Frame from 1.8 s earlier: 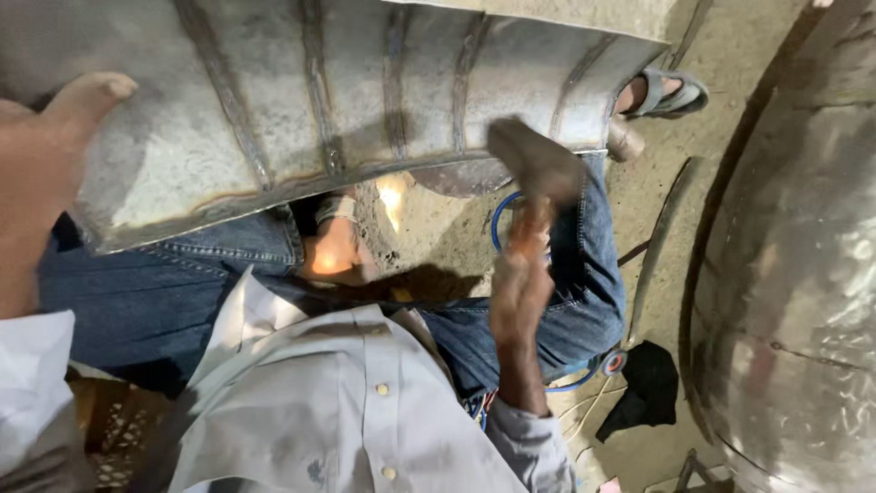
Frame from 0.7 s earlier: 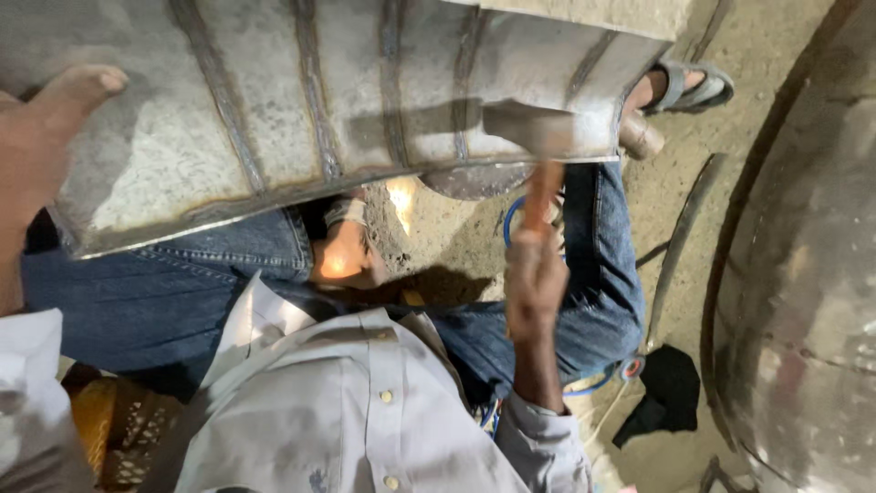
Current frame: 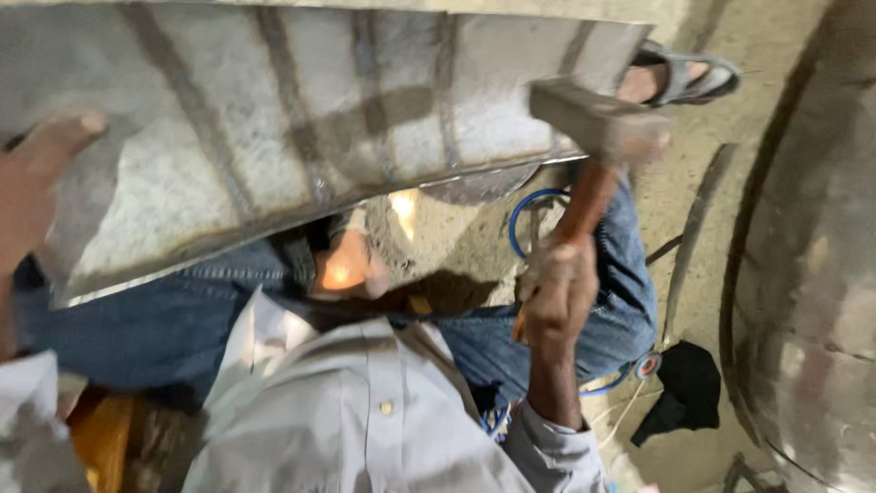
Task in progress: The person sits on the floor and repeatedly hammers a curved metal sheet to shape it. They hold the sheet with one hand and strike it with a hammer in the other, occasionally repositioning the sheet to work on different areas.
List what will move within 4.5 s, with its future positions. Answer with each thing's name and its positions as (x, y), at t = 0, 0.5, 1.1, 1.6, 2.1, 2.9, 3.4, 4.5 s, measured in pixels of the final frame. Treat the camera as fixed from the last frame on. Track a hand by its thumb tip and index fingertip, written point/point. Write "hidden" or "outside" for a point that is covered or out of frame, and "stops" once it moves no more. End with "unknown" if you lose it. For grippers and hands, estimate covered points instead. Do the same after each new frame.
curved welded metal sheet: (328, 110) (338, 120) (336, 117) (331, 112) (340, 119) (334, 124) (337, 127) hidden
hammer with orange wooden handle: (597, 178) (555, 210) (590, 223) (538, 176) (564, 195) (581, 172) (615, 196) (624, 142)
left hand: (91, 112)/(127, 79) (119, 115)/(142, 98) (143, 114)/(135, 123) (151, 79)/(177, 106) (169, 101)/(174, 121) (151, 111)/(169, 114) (169, 114)/(181, 118) unknown
right hand: (563, 249)/(543, 243) (538, 265)/(538, 257) (560, 265)/(545, 259) (537, 246)/(534, 235) (549, 244)/(541, 224) (550, 222)/(533, 211) (574, 235)/(556, 229) (614, 186)/(595, 180)

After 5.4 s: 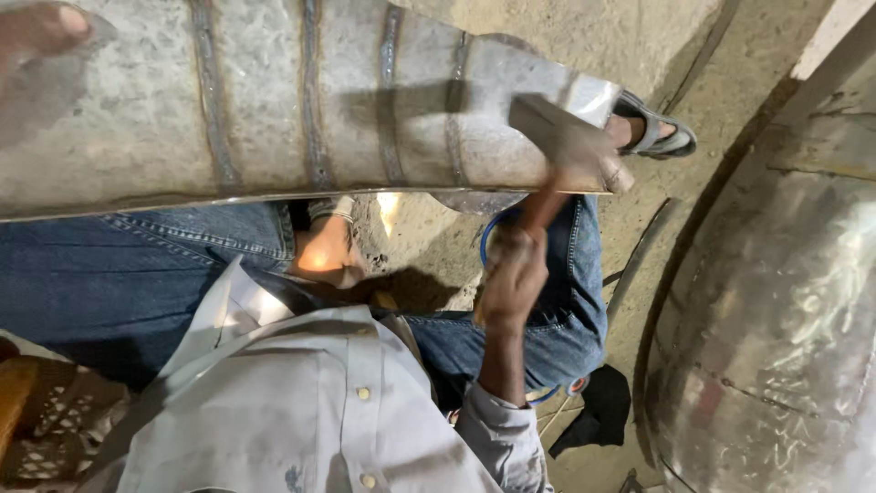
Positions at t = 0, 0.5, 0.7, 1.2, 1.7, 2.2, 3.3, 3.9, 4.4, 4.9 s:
curved welded metal sheet: (323, 90) outside outside outside outside outside (383, 145) (389, 157) outside outside
hammer with orange wooden handle: (550, 192) (647, 175) (685, 76) (725, 139) (705, 138) (748, 172) (530, 236) (527, 256) outside outside
right hand: (543, 223)/(519, 214) (598, 214)/(566, 202) (669, 186)/(620, 195) (672, 205)/(623, 192) (660, 237)/(621, 230) (685, 249)/(641, 241) (529, 235)/(513, 228) (531, 292)/(524, 277) (659, 36)/(613, 59) (697, 77)/(660, 45)

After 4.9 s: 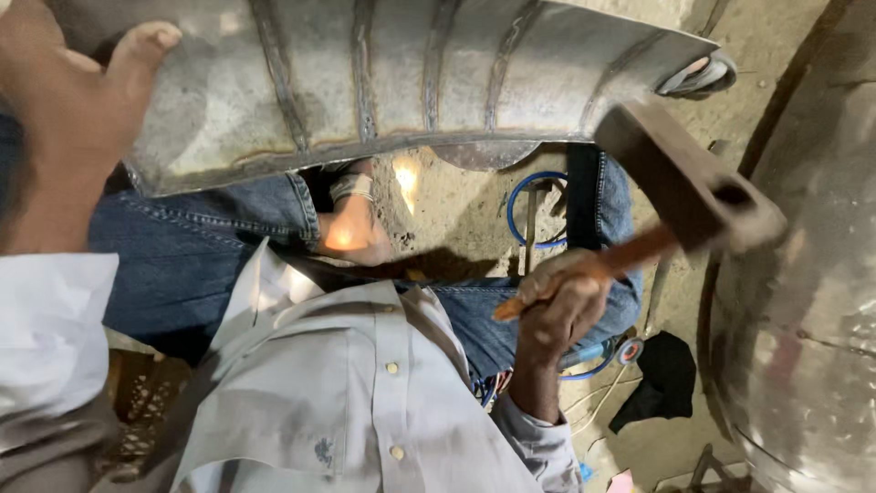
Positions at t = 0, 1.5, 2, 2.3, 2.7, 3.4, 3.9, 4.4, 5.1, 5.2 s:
curved welded metal sheet: (375, 68) (406, 50) (422, 65) (422, 68) (439, 69) (443, 69) (461, 64) (459, 49) (450, 60) (450, 57)
hammer with orange wooden handle: (657, 233) (615, 197) (625, 265) (641, 234) (643, 222) (531, 191) (555, 169) (607, 187) (533, 165) (556, 169)
left hand: (166, 48)/(89, 27) (221, 32)/(156, 25) (250, 55)/(165, 36) (251, 47)/(189, 26) (272, 49)/outside (283, 57)/outside (316, 36)/outside (293, 42)/outside (281, 54)/outside (282, 54)/outside
right hand: (579, 265)/(558, 243) (551, 248)/(537, 250) (543, 263)/(527, 255) (564, 268)/(551, 265) (552, 274)/(547, 256) (531, 243)/(524, 243) (533, 223)/(529, 220) (562, 243)/(551, 240) (539, 223)/(533, 218) (544, 226)/(537, 220)

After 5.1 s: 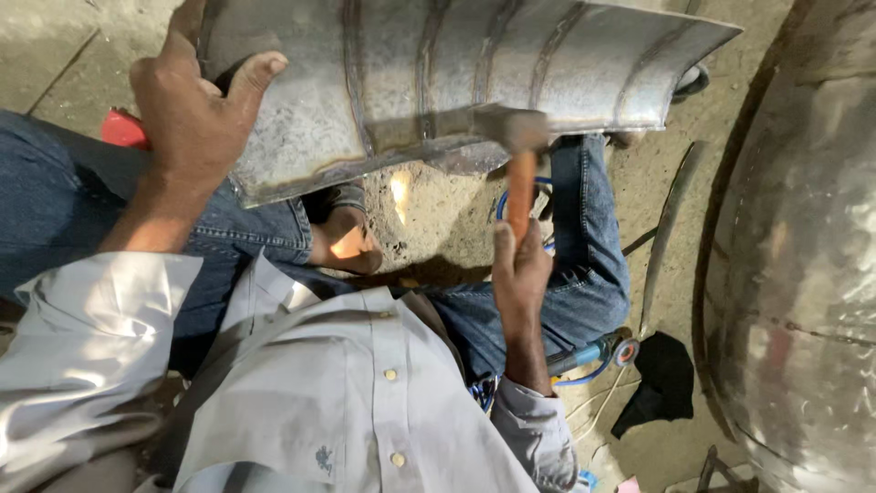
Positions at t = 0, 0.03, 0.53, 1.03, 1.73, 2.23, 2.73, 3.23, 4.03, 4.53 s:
curved welded metal sheet: (434, 73) (434, 71) (413, 92) (417, 91) (423, 91) (426, 79) (408, 72) (405, 65) (387, 73) (381, 78)
hammer with orange wooden handle: (520, 171) (543, 174) (630, 204) (593, 211) (589, 236) (524, 163) (580, 172) (563, 184) (520, 133) (598, 138)
left hand: (270, 74)/(214, 6) (271, 73)/(213, 14) (251, 81)/(199, 51) unknown
right hand: (530, 227)/(524, 223) (535, 229)/(527, 224) (558, 241)/(543, 232) (549, 241)/(533, 244) (522, 255)/(522, 245) (519, 227)/(514, 231) (535, 231)/(520, 230) (536, 223)/(527, 213) (529, 205)/(519, 209) (545, 202)/(531, 194)

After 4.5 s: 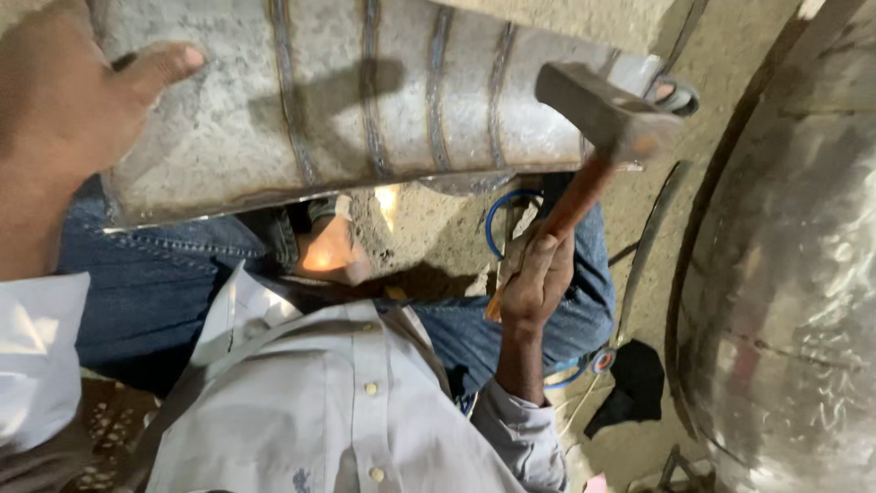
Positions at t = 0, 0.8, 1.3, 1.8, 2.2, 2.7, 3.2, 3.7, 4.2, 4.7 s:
curved welded metal sheet: (381, 90) (367, 87) (366, 92) (359, 92) (354, 93) (354, 89) (351, 85) (334, 83) (330, 82) (343, 88)
hammer with orange wooden handle: (594, 171) (583, 194) (560, 170) (603, 187) (523, 187) (517, 155) (565, 174) (531, 191) (553, 161) (605, 200)
left hand: (186, 61)/(134, 60) (172, 54)/(120, 31) (172, 70)/(129, 57) unknown
right hand: (538, 229)/(523, 219) (536, 237)/(523, 231) (532, 246)/(517, 247) (543, 243)/(528, 235) (512, 238)/(510, 236) (507, 230)/(509, 225) (519, 230)/(513, 229) (516, 236)/(509, 234) (525, 236)/(517, 231) (533, 247)/(523, 233)

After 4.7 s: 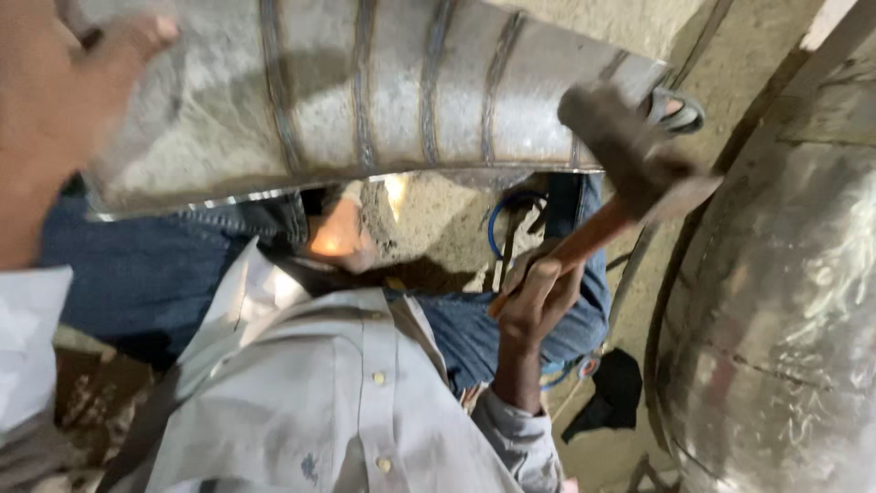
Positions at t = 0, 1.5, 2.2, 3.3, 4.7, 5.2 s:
curved welded metal sheet: (370, 82) (389, 84) (392, 86) (360, 76) stops
hammer with orange wooden handle: (616, 212) (574, 237) (599, 268) (614, 276) (519, 198) (562, 223)
left hand: (167, 51)/(116, 32) (176, 79)/(110, 35) (175, 57)/outside (127, 47)/outside (118, 55)/outside (127, 56)/outside
right hand: (544, 252)/(533, 238) (524, 265)/(522, 261) (533, 285)/(519, 278) (541, 289)/(523, 288) (503, 259)/(492, 258) (505, 263)/(495, 261)

